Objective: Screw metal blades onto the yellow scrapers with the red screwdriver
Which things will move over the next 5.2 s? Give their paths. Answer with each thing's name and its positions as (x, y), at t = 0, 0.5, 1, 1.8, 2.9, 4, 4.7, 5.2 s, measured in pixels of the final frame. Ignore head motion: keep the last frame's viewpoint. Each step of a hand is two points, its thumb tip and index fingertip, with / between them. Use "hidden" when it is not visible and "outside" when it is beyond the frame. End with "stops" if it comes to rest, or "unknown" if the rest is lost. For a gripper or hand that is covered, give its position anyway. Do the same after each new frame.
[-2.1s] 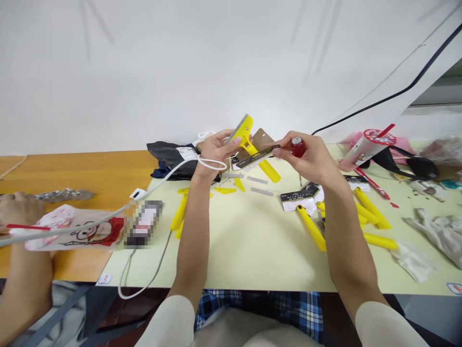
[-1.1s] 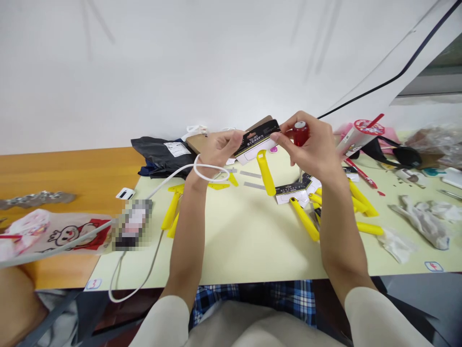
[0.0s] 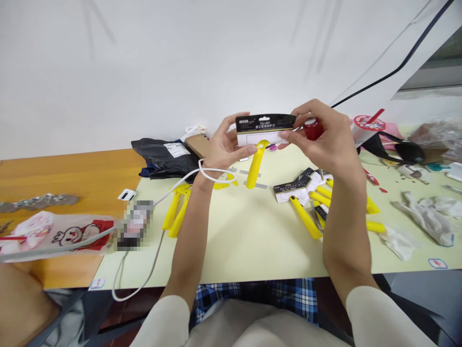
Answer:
yellow scraper: (256, 162) (253, 151) (257, 130) (259, 139) (248, 226) (243, 220) stops
black and white packaging card: (265, 128) (272, 116) (264, 115) (262, 144) (263, 205) (249, 199) (249, 203) (247, 204)
red screwdriver: (313, 132) (325, 127) (324, 131) (315, 138) hidden (267, 175) (277, 173) (279, 176)
left hand: (258, 150)/(251, 118) (265, 148)/(267, 140) (261, 143)/(261, 141) (245, 156)/(246, 142) (263, 221)/(265, 213) (251, 201)/(251, 196) (236, 202)/(246, 188) (227, 192)/(244, 190)
right hand: (278, 135)/(290, 122) (306, 103)/(300, 114) (289, 126)/(291, 101) (277, 140)/(297, 144) unknown

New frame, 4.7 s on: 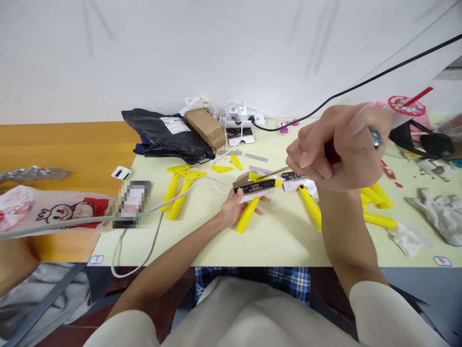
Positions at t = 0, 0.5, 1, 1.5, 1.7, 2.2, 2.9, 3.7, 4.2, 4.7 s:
yellow scraper: (249, 210) (250, 211) (248, 200) (240, 189) (237, 185) (237, 184) (242, 191) (242, 191) (241, 190) (239, 187)
black and white packaging card: (256, 190) (255, 191) (243, 186) (232, 182) (229, 178) stops
red screwdriver: (325, 156) (324, 162) (280, 163) (297, 156) (295, 153) (296, 148) (284, 156) (282, 155) (286, 154) (292, 150)
left hand: (243, 188)/(253, 173) (233, 176)/(251, 176) (255, 189)/(245, 171) (247, 182)/(230, 163) (243, 177)/(233, 165) (242, 175)/(236, 165) (248, 180)/(245, 171) (248, 179)/(244, 171) stops
right hand: (328, 117)/(302, 166) (316, 138)/(299, 170) (256, 157)/(264, 160) (289, 148)/(291, 155) (289, 145)/(291, 153) (292, 139)/(288, 149) (281, 147)/(277, 153) (278, 148)/(276, 154) (284, 143)/(280, 153) (292, 137)/(285, 146)

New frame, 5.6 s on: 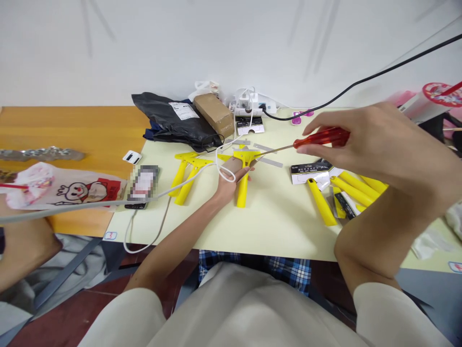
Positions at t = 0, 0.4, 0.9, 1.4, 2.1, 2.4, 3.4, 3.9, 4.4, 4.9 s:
red screwdriver: (305, 144) (297, 134) (292, 130) (287, 133) (287, 134) (285, 132) (286, 132) (287, 131) (289, 131) (288, 136)
right hand: (299, 143)/(311, 147) (302, 134)/(308, 129) (297, 122)/(298, 121) (288, 126)/(289, 118) (293, 133)/(284, 119) (288, 135)/(282, 114) (291, 129)/(283, 114) (293, 125)/(294, 116) (293, 128)/(292, 119) (290, 131)/(292, 127)

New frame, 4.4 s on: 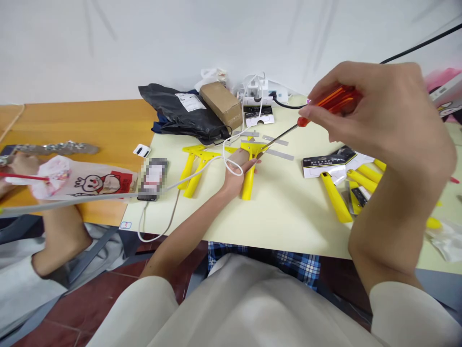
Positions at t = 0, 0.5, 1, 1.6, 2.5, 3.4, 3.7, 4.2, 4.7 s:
yellow scraper: (250, 170) (247, 168) (241, 162) (237, 159) (230, 169) (234, 188) (235, 187) (238, 182) (240, 180)
black and white packaging card: (241, 160) (240, 159) (245, 155) (245, 153) (240, 168) (242, 187) (243, 188) (246, 186) (248, 185)
red screwdriver: (307, 119) (305, 124) (309, 131) (306, 136) (297, 162) (299, 197) (299, 196) stops
left hand: (258, 157)/(250, 153) (257, 156)/(247, 150) (248, 152)/(241, 147) (248, 152)/(235, 140) (242, 166)/(234, 155) (245, 187)/(242, 170) (246, 186)/(243, 169) (246, 183)/(244, 164) (248, 182)/(246, 162)
right hand: (311, 115)/(310, 104) (308, 119)/(311, 114) (310, 133)/(331, 141) (310, 140)/(325, 143) (297, 164)/(301, 165) (300, 202)/(303, 199) (300, 199)/(303, 195) (299, 195)/(301, 194) (299, 193)/(304, 188)

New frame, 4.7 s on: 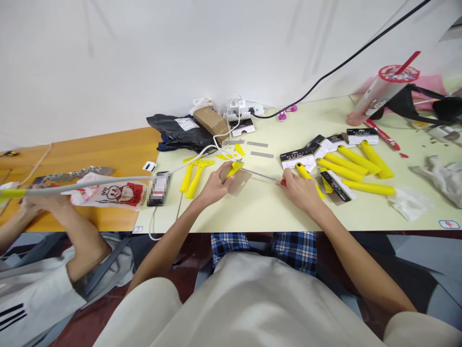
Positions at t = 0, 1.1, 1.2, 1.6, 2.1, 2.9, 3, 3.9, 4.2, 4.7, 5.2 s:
yellow scraper: (229, 176) (237, 168) (238, 168) (237, 173) (236, 177) (235, 184) (235, 186) (240, 192) (244, 190) (277, 188) (293, 195)
black and white packaging card: (236, 179) (244, 174) (245, 174) (244, 177) (243, 174) (242, 170) (241, 170) (246, 169) (247, 167) (282, 162) (291, 170)
red screwdriver: (282, 182) (258, 153) (257, 154) (253, 160) (262, 157) (261, 154) (260, 156) (258, 152) (263, 153) (300, 149) (303, 153)
left hand: (235, 176)/(233, 162) (242, 170)/(248, 156) (243, 171)/(249, 158) (245, 170)/(244, 162) unknown
right hand: (280, 182)/(285, 178) (249, 162)/(252, 164) (251, 163)/(252, 165) (254, 168)/(254, 167) (262, 163)/(263, 164) (253, 163)/(255, 165) (253, 165)/(255, 165) (253, 158)/(254, 164) (251, 164)/(262, 165) (290, 156)/(296, 157) (297, 161)/(301, 161)

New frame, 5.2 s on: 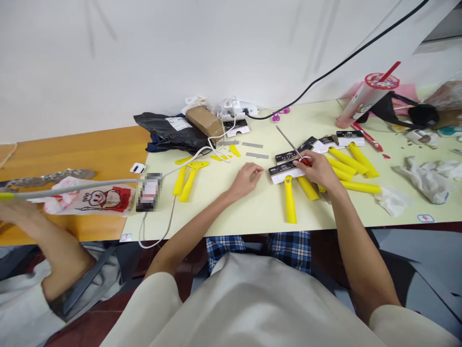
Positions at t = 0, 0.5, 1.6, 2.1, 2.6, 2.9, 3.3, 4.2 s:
black and white packaging card: (287, 171) (276, 167) stops
red screwdriver: (299, 154) (272, 139) (239, 142) (267, 122) (249, 134) (240, 139) (238, 143) (245, 134)
yellow scraper: (189, 180) (189, 180) (224, 190) (240, 181) (241, 181) (241, 183) (241, 185) (237, 186)
small yellow clamp plate: (235, 150) (235, 150) (231, 150) (259, 139) (259, 158) hidden hidden (253, 154)
left hand: (266, 175)/(267, 174) (247, 175)/(251, 165) (227, 175)/(226, 172) (244, 159)/(247, 160) (244, 160)/(247, 160) (246, 162)/(249, 162) (250, 166)/(250, 163) (247, 163)/(247, 166)
right hand: (293, 162)/(296, 162) (266, 148)/(274, 151) (241, 154)/(241, 151) (262, 144)/(271, 135) (251, 154)/(256, 144) (244, 157)/(249, 147) (243, 158)/(245, 151) (249, 148)/(250, 145)

